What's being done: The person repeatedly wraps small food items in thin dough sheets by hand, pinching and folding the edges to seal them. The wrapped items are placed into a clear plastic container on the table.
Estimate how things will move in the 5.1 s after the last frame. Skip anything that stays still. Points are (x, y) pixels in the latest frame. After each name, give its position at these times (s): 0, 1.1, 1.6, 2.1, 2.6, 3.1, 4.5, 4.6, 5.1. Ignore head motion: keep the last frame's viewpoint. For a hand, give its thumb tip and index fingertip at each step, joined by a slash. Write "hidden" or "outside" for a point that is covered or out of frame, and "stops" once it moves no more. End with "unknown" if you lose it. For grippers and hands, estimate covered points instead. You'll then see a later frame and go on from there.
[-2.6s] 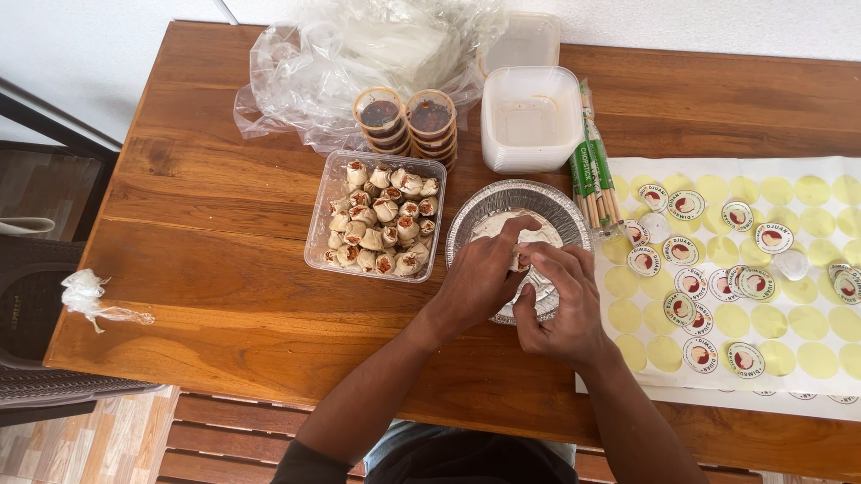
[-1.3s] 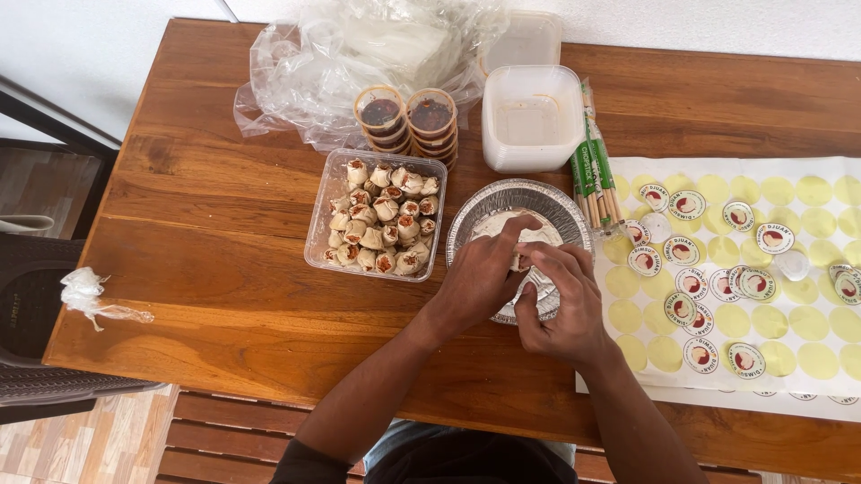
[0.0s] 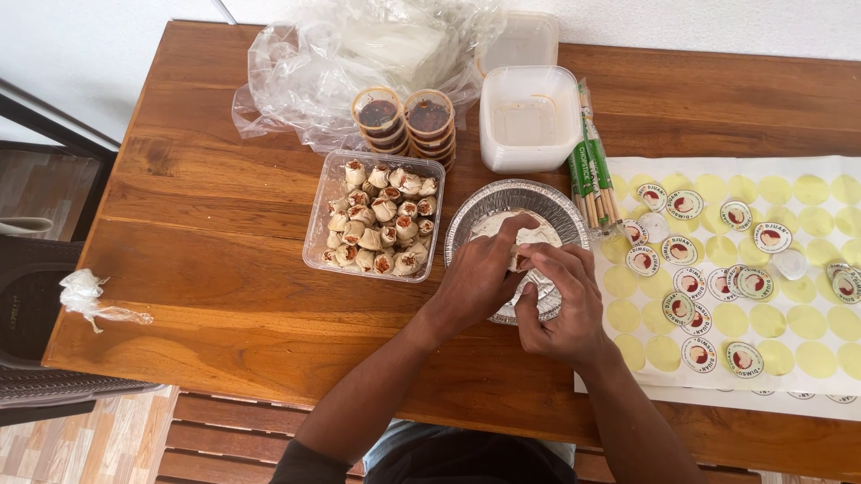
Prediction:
small dumpling with red topping: (518, 259) (517, 242) (524, 239) (553, 234) (544, 228) (542, 231) stops
left hand: (522, 268)/(535, 222) (533, 259)/(533, 213) (534, 272)/(535, 209) (552, 264)/(546, 222) (544, 247)/(533, 224) stops
right hand: (532, 278)/(532, 253) (517, 263)/(547, 224) (518, 252)/(544, 219) (554, 245)/(577, 216) (549, 250)/(563, 226) (546, 249)/(555, 233) (552, 243)/(547, 228) stops

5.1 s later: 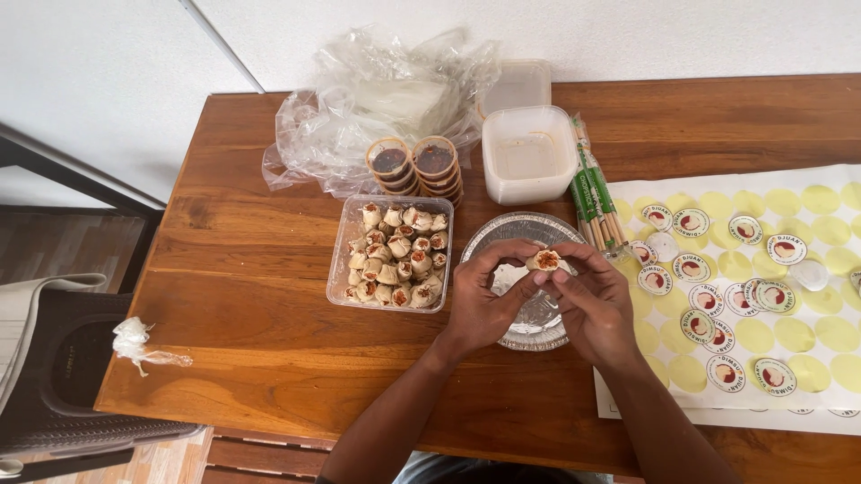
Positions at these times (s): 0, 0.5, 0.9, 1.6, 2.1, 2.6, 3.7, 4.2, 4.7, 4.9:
left hand: (548, 275)/(537, 253) (551, 278)/(536, 262) (553, 277)/(537, 254) (561, 277)/(535, 266) (558, 280)/(532, 269) (556, 282)/(532, 271) (554, 274)/(531, 264) (559, 277)/(536, 266) stops

